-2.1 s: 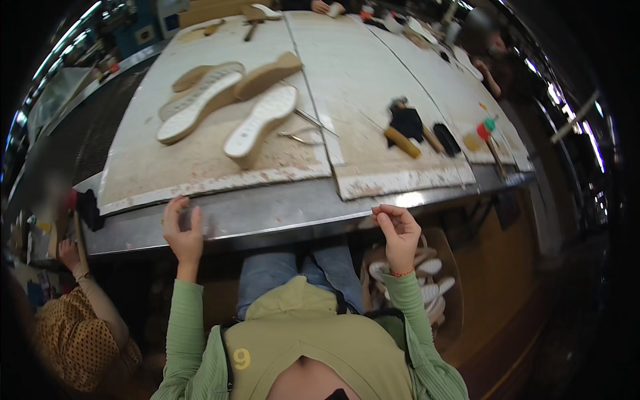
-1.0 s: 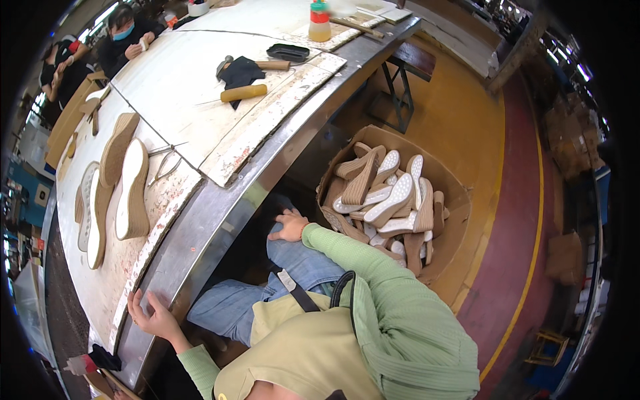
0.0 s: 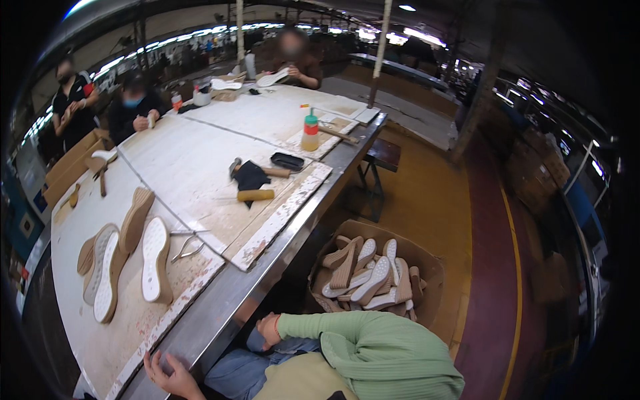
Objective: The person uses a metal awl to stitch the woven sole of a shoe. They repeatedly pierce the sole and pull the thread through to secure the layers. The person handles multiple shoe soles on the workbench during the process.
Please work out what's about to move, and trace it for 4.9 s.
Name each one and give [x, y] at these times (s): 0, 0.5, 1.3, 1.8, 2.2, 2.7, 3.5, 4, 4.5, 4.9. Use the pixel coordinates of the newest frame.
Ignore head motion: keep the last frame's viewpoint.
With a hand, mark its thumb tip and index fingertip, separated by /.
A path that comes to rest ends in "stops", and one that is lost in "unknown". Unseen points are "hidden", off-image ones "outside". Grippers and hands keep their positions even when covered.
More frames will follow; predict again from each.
jute-wrapped wedge sole with white top: [155, 261] [155, 261] [156, 262] [162, 276] [167, 268] [167, 269] [174, 261] [170, 260] stops
steel-handled awl: [185, 233] [185, 233] [185, 233] [185, 233] [185, 233] [204, 202] [147, 229] [162, 245] stops
small metal nippers: [186, 249] [186, 249] [186, 249] [185, 252] [200, 215] [206, 215] stops
left hand: [165, 358]/[158, 356] [158, 355]/[149, 353] [168, 291]/[147, 275] [173, 306]/[153, 294] [169, 296]/[155, 282] [163, 301]/[156, 292] [167, 287]/[160, 272] [164, 291]/[159, 277] stops
right hand: [266, 350]/[261, 323] [270, 350]/[257, 320] [284, 309]/[255, 311] [191, 255]/[186, 246] [206, 215]/[209, 212] [222, 204]/[218, 195] [158, 256]/[152, 245] [167, 274]/[161, 261] stops

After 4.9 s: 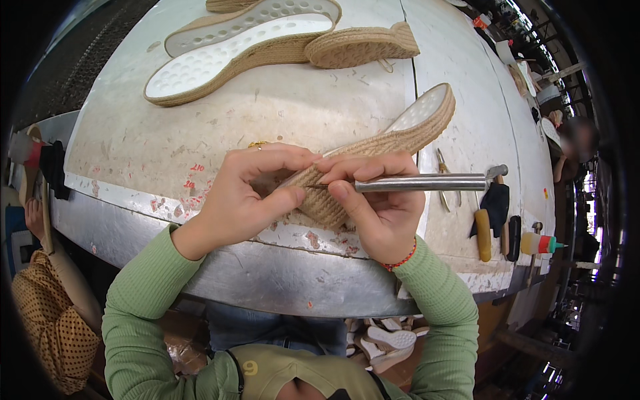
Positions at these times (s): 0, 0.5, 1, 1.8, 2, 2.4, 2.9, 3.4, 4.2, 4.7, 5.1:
jute-wrapped wedge sole with white top: [355, 160] [354, 159] [360, 159] [367, 175] [372, 174] [374, 178] [376, 167] stops
steel-handled awl: [414, 183] [414, 166] [422, 164] [489, 165] [508, 164] [464, 172] [451, 183] [443, 202] [437, 235] [454, 204] [458, 206]
left hand: [299, 193]/[320, 165] [299, 190]/[317, 163] [305, 193]/[315, 167] [311, 189]/[318, 166] [325, 177]/[343, 149] [328, 173]/[348, 159] [329, 176]/[356, 153] [330, 174]/[353, 156] [343, 164]/[355, 155] stops
right hand: [334, 191]/[358, 172] [337, 182]/[360, 157] [343, 177]/[368, 156] [406, 144]/[433, 131] [416, 140]/[439, 129] [384, 166]/[402, 152] [370, 175]/[396, 161] [368, 180]/[400, 176] [363, 186]/[393, 190] [374, 181]/[407, 180] [377, 181]/[412, 178]

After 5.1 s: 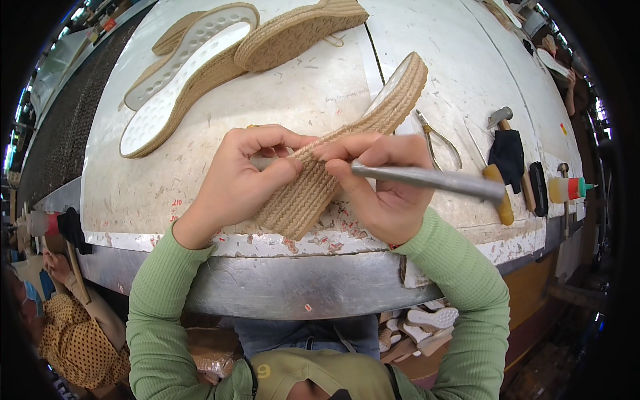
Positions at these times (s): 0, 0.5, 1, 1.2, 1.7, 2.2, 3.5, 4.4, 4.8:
jute-wrapped wedge sole with white top: [329, 155] [330, 155] [329, 156] [328, 157] [329, 156] [329, 157] [327, 165] [327, 162] [323, 167]
steel-handled awl: [420, 177] [415, 164] [418, 155] [417, 152] [421, 146] [420, 147] [422, 135] [419, 129] [410, 99]
right hand: [331, 170]/[365, 157] [324, 164]/[349, 147] [326, 162]/[347, 143] [326, 159]/[347, 140] [328, 155]/[352, 137] [328, 156]/[349, 138] [334, 150]/[359, 130] [329, 150]/[355, 122] [337, 129]/[367, 97]

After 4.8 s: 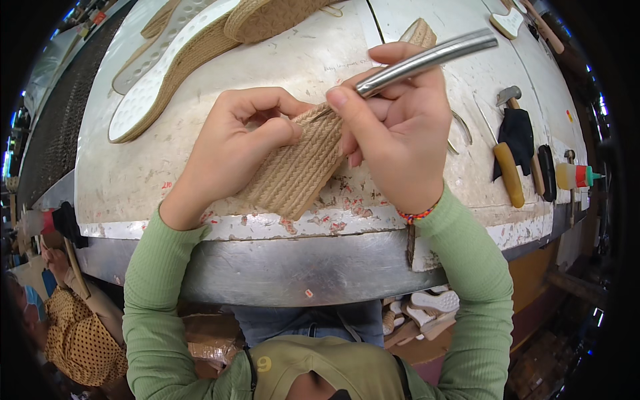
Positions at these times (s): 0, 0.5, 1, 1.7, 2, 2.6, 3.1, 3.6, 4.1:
jute-wrapped wedge sole with white top: [323, 139] [325, 139] [323, 140] [324, 139] [323, 138] [323, 141] [333, 134] [336, 134] [340, 134]
steel-handled awl: [419, 63] [420, 70] [423, 76] [417, 75] [419, 75] [436, 80] [492, 85] [441, 79] [443, 80]
left hand: [296, 124]/[310, 122] [301, 127]/[311, 122] [299, 124]/[312, 125] [298, 132]/[316, 120] [296, 128]/[315, 121] [314, 128]/[316, 125] [308, 96]/[323, 114] [319, 127]/[335, 109] [316, 135]/[346, 108]
right hand: [338, 95]/[371, 61] [336, 98]/[376, 64] [338, 102]/[375, 69] [334, 105]/[374, 71] [337, 103]/[375, 70] [356, 95]/[396, 66] [402, 78]/[453, 50] [358, 101]/[396, 62] [359, 108]/[397, 70]

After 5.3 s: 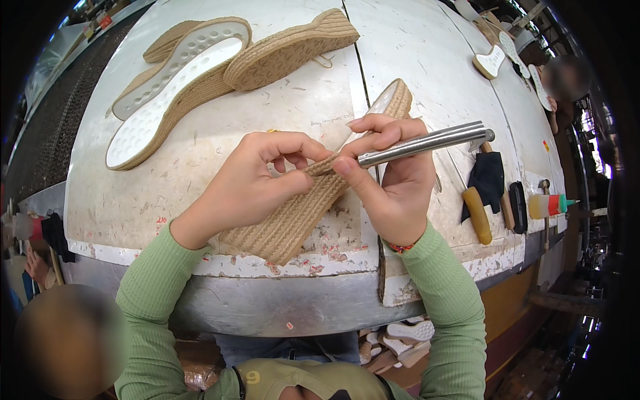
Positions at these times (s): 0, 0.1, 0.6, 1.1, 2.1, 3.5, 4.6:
steel-handled awl: [413, 147] [414, 148] [413, 149] [419, 147] [413, 143] [402, 127] [402, 142]
right hand: [338, 162]/[377, 137] [338, 162]/[369, 141] [336, 164]/[368, 143] [343, 163]/[374, 140] [336, 156]/[374, 133] [330, 155]/[357, 128] [332, 156]/[367, 133]

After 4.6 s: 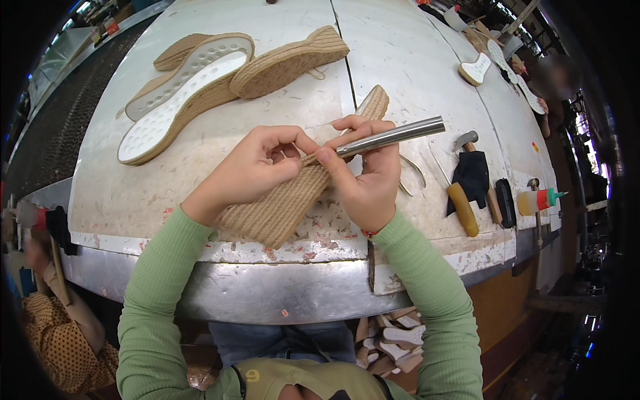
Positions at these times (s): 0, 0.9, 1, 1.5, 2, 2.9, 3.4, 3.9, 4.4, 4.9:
steel-handled awl: [383, 139] [410, 140] [404, 144] [405, 153] [404, 171] [397, 213] [401, 208] [400, 202] [407, 163] [408, 165]
left hand: [292, 166]/[310, 160] [311, 169]/[318, 160] [313, 174]/[320, 157] [312, 171]/[325, 155] [318, 171]/[329, 152] [317, 170]/[328, 154] [316, 168]/[328, 154] [315, 168]/[327, 154] [318, 165]/[326, 157] [314, 162]/[321, 153]
right hand: [323, 153]/[351, 132] [341, 152]/[360, 136] [341, 150]/[360, 136] [338, 159]/[356, 145] [337, 163]/[357, 158] [333, 172]/[345, 183] [332, 174]/[345, 181] [333, 173]/[346, 180] [338, 159]/[356, 151] [338, 160]/[363, 151]

